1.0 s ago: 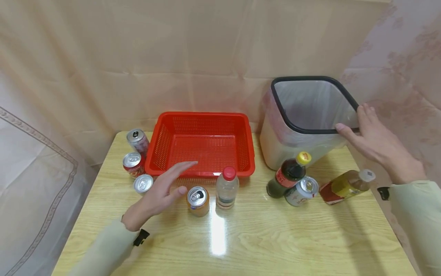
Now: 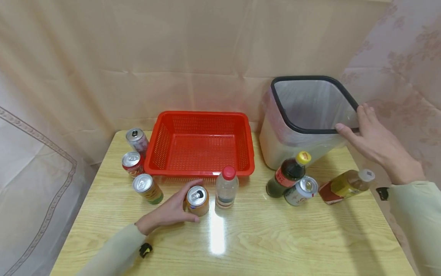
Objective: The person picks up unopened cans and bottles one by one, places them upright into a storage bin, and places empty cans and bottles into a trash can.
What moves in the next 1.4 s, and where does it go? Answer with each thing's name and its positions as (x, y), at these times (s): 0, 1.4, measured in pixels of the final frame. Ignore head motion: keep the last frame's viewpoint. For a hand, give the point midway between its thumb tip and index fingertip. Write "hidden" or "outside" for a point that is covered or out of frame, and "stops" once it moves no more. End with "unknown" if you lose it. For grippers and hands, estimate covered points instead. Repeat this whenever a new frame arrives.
opened orange soda can: (198, 201) (185, 188)
left hand: (202, 199) (195, 189)

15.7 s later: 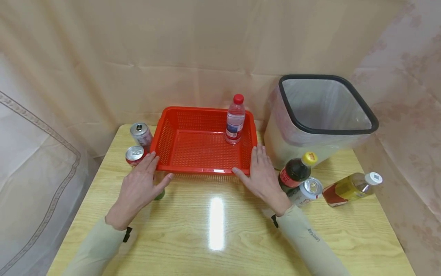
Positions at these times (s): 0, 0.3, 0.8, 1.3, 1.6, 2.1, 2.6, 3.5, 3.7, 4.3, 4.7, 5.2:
slim orange and green can: (158, 194) (158, 194) (158, 194) (158, 194) (149, 185) (150, 184) (152, 186) (149, 186) (155, 182) (185, 162) (196, 137) (208, 113)
left hand: (165, 166) (159, 166) (145, 177) (148, 180) (153, 179) (156, 176) (159, 178) (160, 178) (166, 175) (189, 158) (204, 131) (214, 105)

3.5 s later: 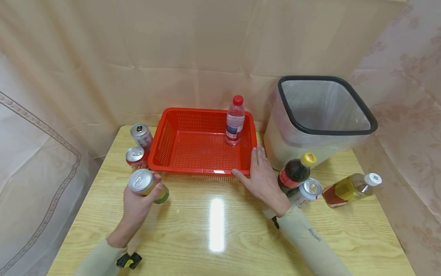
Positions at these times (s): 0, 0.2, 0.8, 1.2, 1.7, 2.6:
slim orange and green can: (149, 186) (154, 182) (181, 163) (194, 138) (207, 114) (216, 118)
left hand: (160, 179) (166, 175) (189, 158) (203, 132) (213, 106) (217, 115)

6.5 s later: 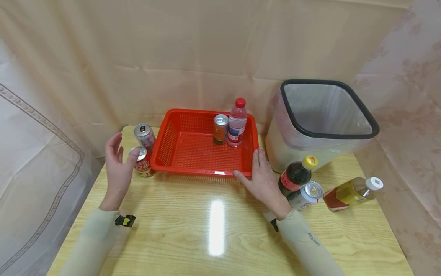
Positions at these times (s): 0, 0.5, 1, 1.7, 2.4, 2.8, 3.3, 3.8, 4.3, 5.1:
red and yellow can: (142, 163) (142, 163) (142, 163) (144, 160) (142, 161) (136, 163) (135, 159) (136, 156) (147, 145) (186, 125)
left hand: (130, 141) (129, 150) (135, 153) (141, 153) (141, 156) (131, 154) (129, 150) (130, 146) (143, 136) (184, 115)

